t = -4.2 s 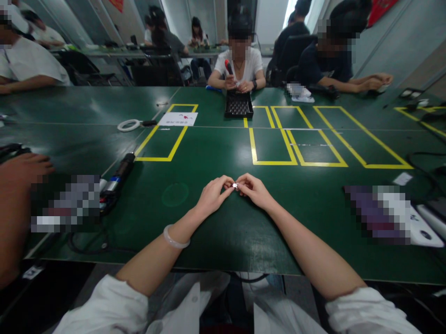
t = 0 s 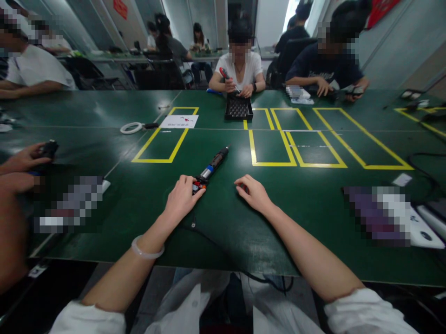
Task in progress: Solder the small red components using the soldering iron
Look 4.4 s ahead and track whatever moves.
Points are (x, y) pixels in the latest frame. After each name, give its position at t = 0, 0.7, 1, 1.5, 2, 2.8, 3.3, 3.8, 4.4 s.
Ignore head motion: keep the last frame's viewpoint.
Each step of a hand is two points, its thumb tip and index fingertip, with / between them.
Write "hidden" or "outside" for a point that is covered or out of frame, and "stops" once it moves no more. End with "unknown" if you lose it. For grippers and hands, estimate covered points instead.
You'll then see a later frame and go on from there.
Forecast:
black and blue corded soldering iron: (210, 169) (120, 187) stops
small red component: (203, 186) (118, 208) (119, 208) (118, 208) (163, 188) (232, 188) (233, 187) stops
left hand: (204, 190)/(196, 184) (122, 211)/(109, 210) (123, 212)/(112, 206) (123, 213)/(118, 210) (163, 191)/(163, 189) (231, 189)/(233, 182) (231, 189)/(232, 187) (233, 191)/(235, 188) (229, 187)/(231, 176)

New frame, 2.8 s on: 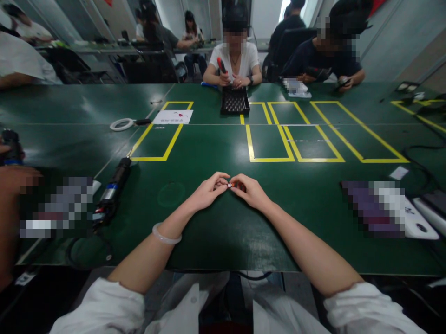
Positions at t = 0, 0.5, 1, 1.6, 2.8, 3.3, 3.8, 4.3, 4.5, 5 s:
black and blue corded soldering iron: (112, 187) (112, 187) (112, 187) (112, 187) (123, 184) (194, 166) (234, 163) (237, 162) (236, 162) (228, 164)
small red component: (229, 186) (230, 185) (233, 184) (231, 182) (230, 183) (231, 184) (233, 180) (233, 181) (234, 181) (220, 181)
left hand: (229, 186)/(231, 179) (229, 187)/(230, 184) (231, 189)/(232, 186) (227, 184)/(229, 173) (126, 212)/(122, 206) (191, 192)/(184, 182) (228, 189)/(223, 178) (231, 188)/(224, 174) (234, 184)/(222, 171) (222, 184)/(214, 174)
right hand: (233, 189)/(230, 186) (233, 187)/(231, 183) (234, 180)/(234, 185) (233, 186)/(234, 182) (232, 186)/(233, 183) (233, 186)/(235, 183) (235, 183)/(238, 179) (235, 184)/(234, 182) stops

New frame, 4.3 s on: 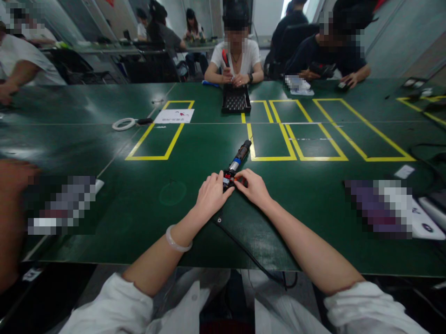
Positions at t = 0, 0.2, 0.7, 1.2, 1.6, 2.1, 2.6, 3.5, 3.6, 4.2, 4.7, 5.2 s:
black and blue corded soldering iron: (237, 161) (237, 161) (229, 163) (162, 172) (115, 180) stops
small red component: (233, 180) (235, 180) (221, 180) (156, 192) (117, 199) (109, 189) (230, 173) (232, 181) (232, 181) (232, 181) (234, 178) (236, 179)
left hand: (232, 187)/(224, 172) (234, 183)/(223, 170) (222, 183)/(214, 173) (157, 195)/(148, 191) (122, 204)/(107, 209) (122, 193)/(116, 195) (228, 174)/(233, 172) (232, 185)/(232, 181) (232, 184)/(232, 181) (233, 186)/(232, 181) (226, 175)/(232, 176) (229, 176)/(232, 179)

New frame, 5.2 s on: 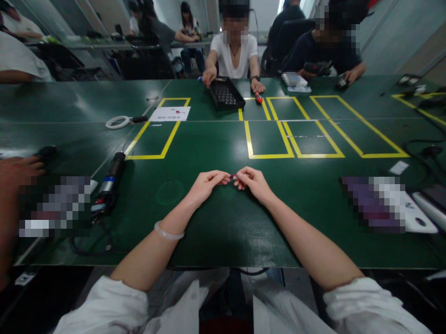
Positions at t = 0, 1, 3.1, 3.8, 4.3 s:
black and blue corded soldering iron: (109, 181) (109, 181) hidden (197, 163) (234, 160)
right hand: (236, 173)/(237, 178) (231, 182)/(234, 175) stops

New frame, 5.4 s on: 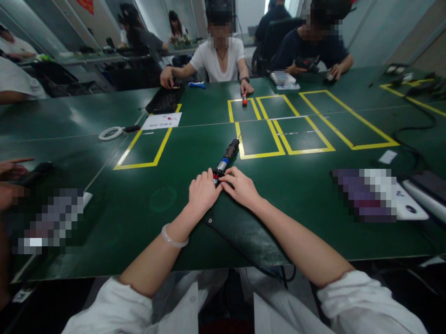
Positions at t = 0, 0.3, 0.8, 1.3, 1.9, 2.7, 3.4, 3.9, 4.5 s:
black and blue corded soldering iron: (224, 161) (219, 162) (165, 173) (104, 190) stops
small red component: (218, 180) (214, 180) (162, 192) (110, 210) (159, 198) (220, 182) stops
left hand: (221, 182)/(211, 169) (216, 182)/(204, 169) (165, 194)/(153, 189) (112, 212)/(97, 219) unknown

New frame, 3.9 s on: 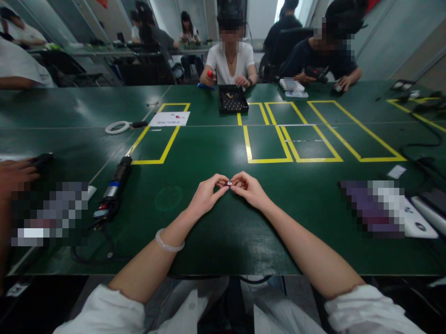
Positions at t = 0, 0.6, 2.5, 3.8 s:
black and blue corded soldering iron: (113, 186) (113, 186) hidden (235, 167)

